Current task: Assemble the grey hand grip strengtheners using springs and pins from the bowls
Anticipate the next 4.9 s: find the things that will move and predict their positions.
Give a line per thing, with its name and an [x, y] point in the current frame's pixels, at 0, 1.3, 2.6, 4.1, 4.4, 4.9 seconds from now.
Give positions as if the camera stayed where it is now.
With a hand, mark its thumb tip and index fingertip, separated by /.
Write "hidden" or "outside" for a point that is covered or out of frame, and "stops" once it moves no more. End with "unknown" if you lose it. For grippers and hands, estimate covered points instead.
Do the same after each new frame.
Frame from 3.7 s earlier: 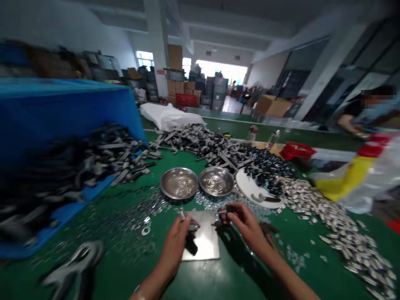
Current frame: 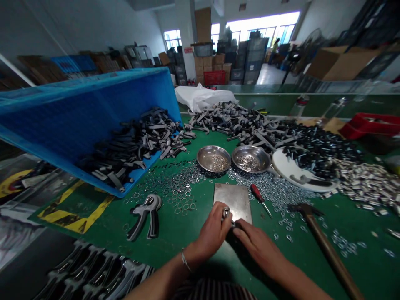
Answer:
grey and black gripper handle with spring slot: [227, 222] [228, 200] [226, 202] [227, 208] [238, 208] [239, 241]
grey and black hooked gripper handle: hidden hidden hidden hidden [208, 143] [214, 224]
claw hammer with wooden handle: [321, 238] [315, 233] [263, 205] stops
metal spring with black adjusting screw: [226, 212] [234, 196] [230, 200] [243, 202] [250, 199] [242, 216]
left hand: [229, 215]/[231, 216] [251, 164]/[253, 166] [236, 208]/[229, 182] [235, 137]/[234, 140] [215, 155]/[214, 146] [220, 214]/[221, 220]
right hand: [234, 229]/[234, 239] [328, 255]/[324, 243] [273, 219]/[266, 202] [244, 200]/[241, 196] [249, 197]/[247, 196] [238, 221]/[240, 225]

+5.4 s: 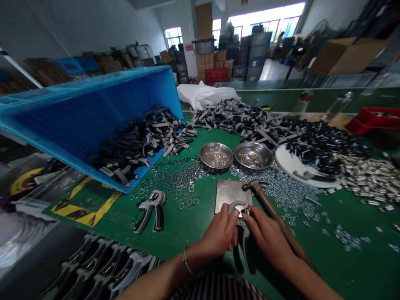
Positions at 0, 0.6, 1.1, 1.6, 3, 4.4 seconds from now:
grey and black gripper handle with spring slot: [245, 239] [244, 241] [231, 202] stops
grey and black hooked gripper handle: [232, 213] [236, 237] [223, 191] [223, 191] [223, 191] [227, 190]
left hand: [239, 213]/[239, 219] [251, 262]/[240, 233] [239, 174]/[234, 173] [248, 158]/[249, 160] [238, 174]/[236, 176] [226, 195]/[227, 187]
right hand: [245, 216]/[244, 219] [242, 238]/[232, 233] [258, 162]/[258, 164] [254, 160]/[252, 158] [263, 204]/[270, 206] unknown

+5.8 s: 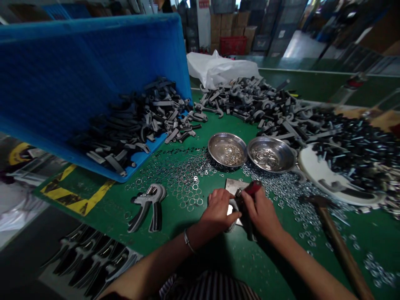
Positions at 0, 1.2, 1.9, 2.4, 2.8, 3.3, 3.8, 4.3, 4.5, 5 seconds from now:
grey and black hooked gripper handle: [232, 205] [235, 207] [234, 209] [235, 211] [235, 211] [235, 211] [234, 215] stops
red-handled screwdriver: [251, 190] [270, 194] [288, 188] hidden hidden hidden [284, 210] stops
left hand: [239, 214]/[234, 201] [241, 214]/[237, 202] [243, 217]/[238, 201] [238, 154]/[236, 152] [232, 150]/[232, 150] [234, 190]/[232, 186] [245, 204]/[239, 203] [243, 205]/[239, 204] [244, 204]/[239, 203] [242, 209]/[241, 206]
right hand: [244, 193]/[246, 195] [260, 196]/[259, 198] [283, 196]/[280, 200] [241, 155]/[241, 159] [236, 152]/[234, 153] [254, 176]/[253, 179] [263, 212]/[261, 216] [260, 212]/[257, 215] stops

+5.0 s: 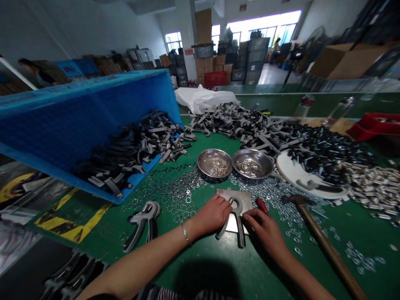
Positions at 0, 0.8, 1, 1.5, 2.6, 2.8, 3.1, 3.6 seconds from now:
claw hammer with wooden handle: [314, 227] [314, 227] [314, 227] [314, 227] [261, 228] [280, 223] [288, 217] [287, 229]
left hand: [230, 213]/[230, 210] [215, 181]/[220, 180] [214, 171]/[217, 171] [217, 171]/[218, 172] [220, 178]/[223, 177] [221, 191]/[221, 188] [241, 198]/[241, 201] [245, 200]/[243, 203]
right hand: [245, 214]/[244, 217] [235, 213]/[232, 213] [243, 222]/[230, 213] [250, 225]/[234, 213] [268, 241]/[271, 249] [272, 237]/[273, 245] [286, 229]/[284, 239] [288, 237]/[281, 243]

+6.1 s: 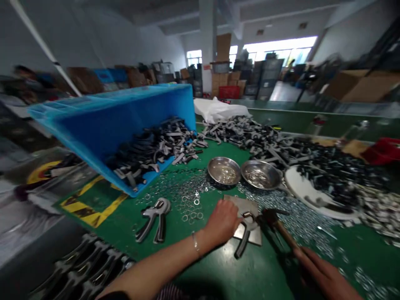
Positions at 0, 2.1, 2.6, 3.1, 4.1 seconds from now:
grey and black gripper handle with spring slot: hidden [187, 155] [200, 181] [214, 207] [217, 209]
left hand: [248, 223]/[242, 216] [192, 156]/[188, 156] [194, 183]/[196, 180] [212, 210]/[212, 208] [227, 208]/[224, 209]

